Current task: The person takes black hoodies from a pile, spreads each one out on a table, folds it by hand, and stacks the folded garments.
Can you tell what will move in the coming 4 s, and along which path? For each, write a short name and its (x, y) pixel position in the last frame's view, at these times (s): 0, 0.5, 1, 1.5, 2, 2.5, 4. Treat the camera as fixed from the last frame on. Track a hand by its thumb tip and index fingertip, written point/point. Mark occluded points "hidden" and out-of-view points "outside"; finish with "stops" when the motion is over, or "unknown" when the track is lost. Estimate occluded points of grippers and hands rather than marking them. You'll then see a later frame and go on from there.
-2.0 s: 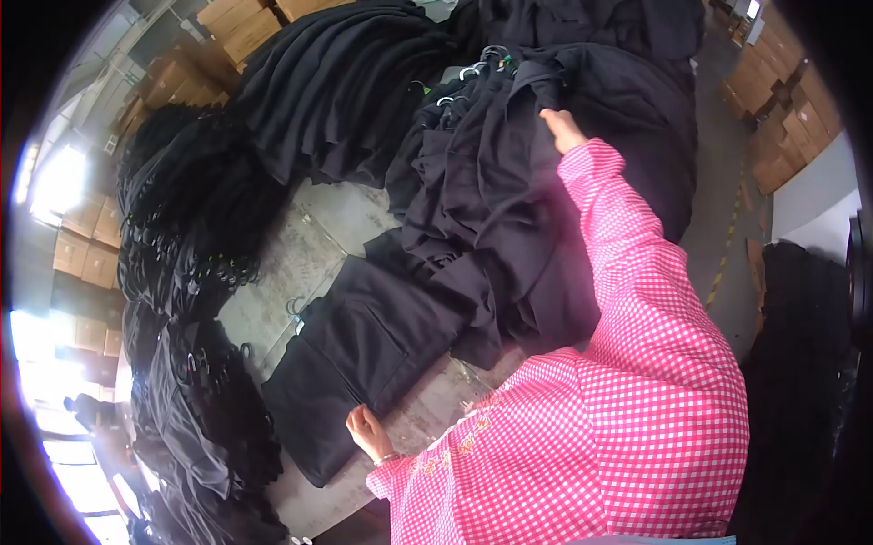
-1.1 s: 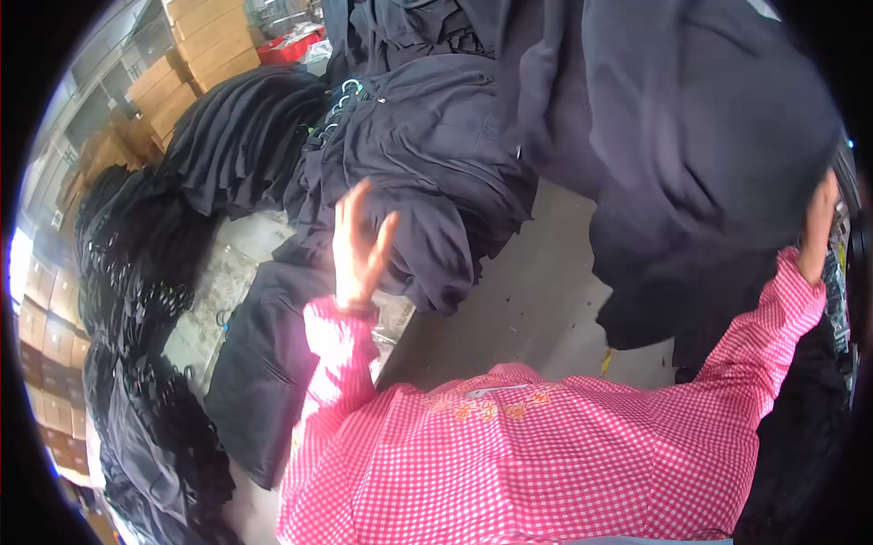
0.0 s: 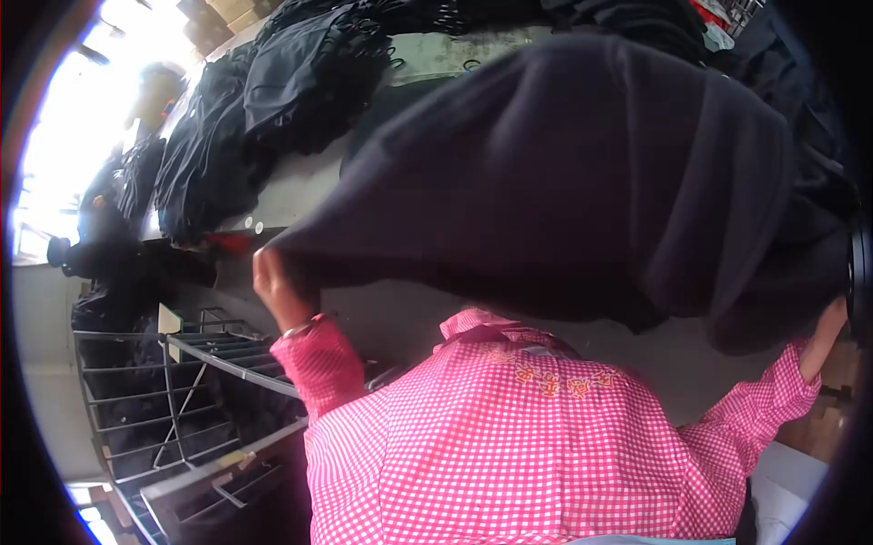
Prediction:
black zip hoodie on hanger: (573, 191) (410, 100) (431, 80) (483, 92) (461, 130) (495, 138) (531, 74)
left hand: (275, 251)/(285, 250) (267, 142)/(268, 142) (403, 59)/(406, 56) (501, 39)/(499, 41) (427, 95)/(426, 97) (473, 115)/(473, 96) (569, 109)/(575, 105)
right hand: (763, 262)/(764, 238) (550, 29)/(545, 24) (497, 89)/(503, 96) (492, 88)/(501, 90) (469, 94)/(469, 88) (645, 181)/(653, 172) (672, 46)/(680, 57)

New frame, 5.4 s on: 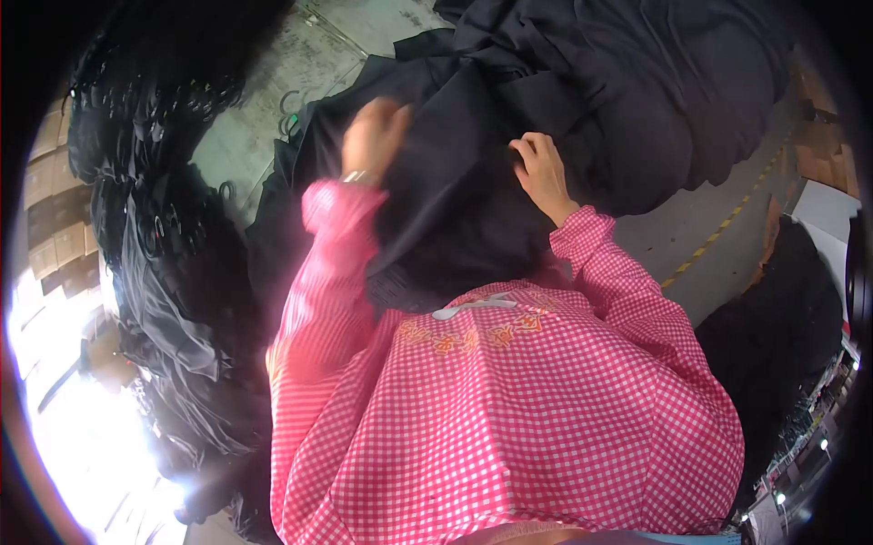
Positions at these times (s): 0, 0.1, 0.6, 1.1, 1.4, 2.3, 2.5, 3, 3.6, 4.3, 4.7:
black zip hoodie on hanger: (430, 218) (464, 186) (463, 154) (344, 265) (282, 365) (297, 377) (287, 412) (327, 326) (310, 335) (314, 318) (347, 283)
left hand: (404, 114)/(393, 114) (487, 67)/(465, 63) (423, 27)/(424, 32) (307, 302)/(289, 295) (272, 390)/(273, 387) (292, 418)/(295, 413) (277, 430)/(277, 430) (323, 404)/(297, 400) (286, 377)/(270, 373) (241, 322)/(236, 311) (264, 357)/(255, 352)
right hand: (520, 158)/(520, 145) (533, 141)/(531, 130) (542, 131)/(542, 119) (394, 159)/(380, 135) (282, 341)/(255, 332) unknown

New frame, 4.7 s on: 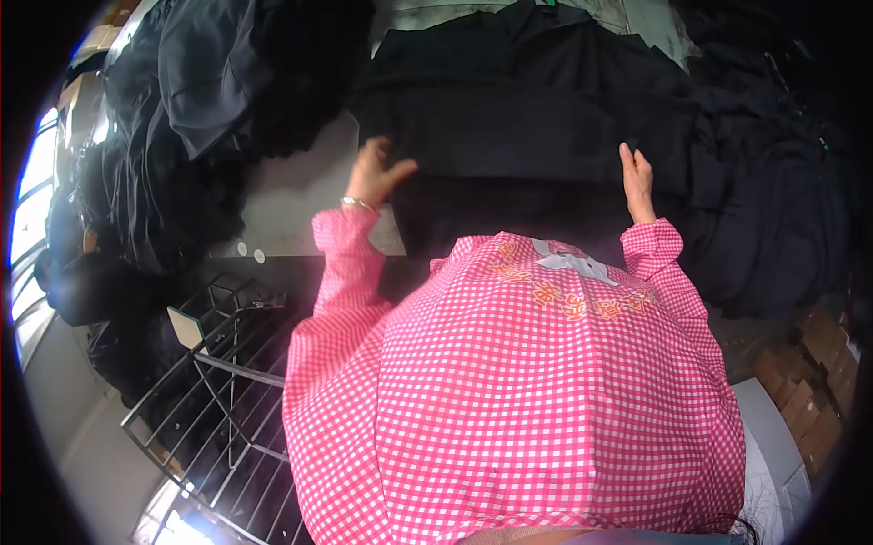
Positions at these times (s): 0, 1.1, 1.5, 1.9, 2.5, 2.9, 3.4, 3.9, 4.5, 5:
black zip hoodie on hanger: (511, 163) (470, 168) (512, 175) (532, 174) (586, 194) (602, 192) (603, 204) (533, 162) (548, 174) (598, 184)
left hand: (393, 157)/(381, 143) (368, 196)/(360, 185) (374, 191)/(367, 175) (429, 170)/(422, 145) (682, 234)/(698, 219) (663, 166)/(671, 146) (685, 190)/(689, 179) (455, 268)/(452, 264) (468, 337)/(463, 325) (482, 280)/(489, 260)
right hand: (622, 148)/(627, 168) (338, 88)/(348, 76) (408, 110)/(400, 92) (612, 183)/(619, 162) (697, 243)/(708, 231) (689, 239)/(697, 224) (689, 259)/(694, 247) (616, 266)/(621, 255) (629, 340)/(633, 329) (757, 254)/(750, 236)

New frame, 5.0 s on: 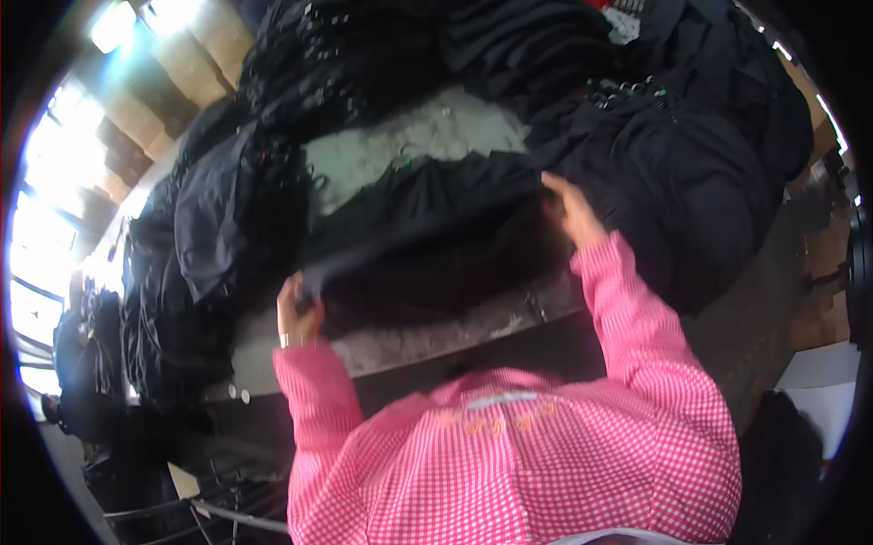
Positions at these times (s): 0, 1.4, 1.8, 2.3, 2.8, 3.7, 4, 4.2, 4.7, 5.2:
black zip hoodie on hanger: (430, 245) (424, 245) (408, 234) (426, 242) stops
black zip hoodie on hanger: (675, 191) (675, 191) (675, 191) (675, 191) (687, 180) (799, 315) (812, 425) (785, 449) (744, 454) (518, 543)
left hand: (312, 292)/(313, 278) (290, 214)/(291, 212) (304, 196)/(303, 196) (353, 214)/(350, 198) (432, 241)/(425, 229) (535, 295)/(541, 272) (616, 355)/(625, 315) (701, 407)/(715, 341) (615, 510)/(621, 483) outside
right hand: (550, 181)/(542, 180) (511, 136)/(512, 133) (469, 126)/(474, 122) (522, 150)/(526, 148) (631, 125)/(642, 135) unknown

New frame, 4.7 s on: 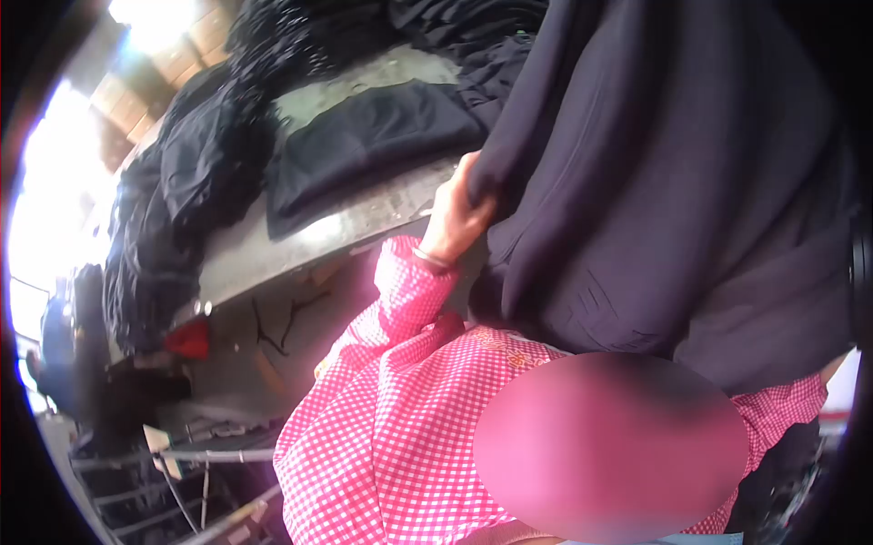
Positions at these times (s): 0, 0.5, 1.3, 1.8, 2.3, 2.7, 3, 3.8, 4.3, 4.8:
black zip hoodie on hanger: (668, 191) (305, 156) (322, 133) (314, 123) (336, 136) (360, 145) (379, 137) (426, 101) (422, 88) (356, 59)
left hand: (493, 198)/(479, 155) (197, 294)/(197, 285) (251, 157)/(253, 154) (310, 113)/(315, 112) (295, 134)/(313, 140) (308, 123)/(302, 133) (324, 105)/(313, 93) (406, 76)/(402, 76) (409, 68)/(406, 64) (313, 93)/(336, 95)
right hand: (839, 291)/(840, 279) (719, 66)/(707, 57) (381, 73)/(386, 67) (372, 81)/(376, 85) (322, 100)/(323, 99) (361, 116)/(363, 107) (432, 91)/(436, 88) (531, 79)/(537, 85) (549, 78)/(551, 85) (388, 25)/(389, 38)

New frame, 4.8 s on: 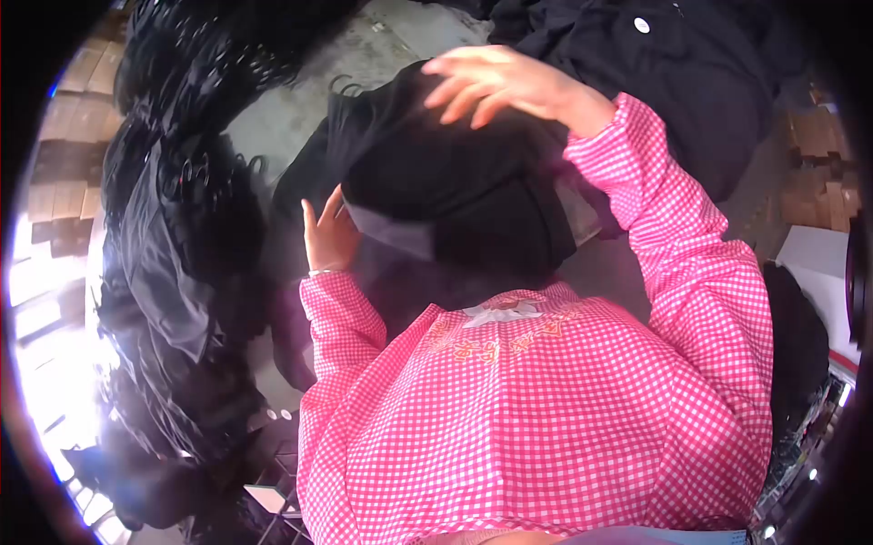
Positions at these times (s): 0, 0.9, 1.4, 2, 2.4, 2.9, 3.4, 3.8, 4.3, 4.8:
black zip hoodie on hanger: (430, 218) (421, 207) (443, 175) (487, 144) (490, 152) (430, 178) (345, 263) (310, 289) (289, 325) (368, 260)
left hand: (307, 201)/(347, 185) (354, 226)/(347, 219) (392, 98)/(388, 97) (480, 40)/(476, 54) (499, 61)/(494, 63) (278, 203)/(289, 206) (278, 349)/(294, 344) (266, 384)/(257, 396) (211, 412)/(213, 406) (209, 351)/(209, 323)
right hand: (460, 76)/(452, 93) (525, 165)/(515, 153) (544, 162)/(539, 143) (563, 146)/(562, 130) (562, 145)/(559, 129) (499, 124)/(488, 107) (336, 261)/(324, 255) (328, 272)/(315, 266) (336, 271)/(322, 265) (399, 203)/(394, 195)

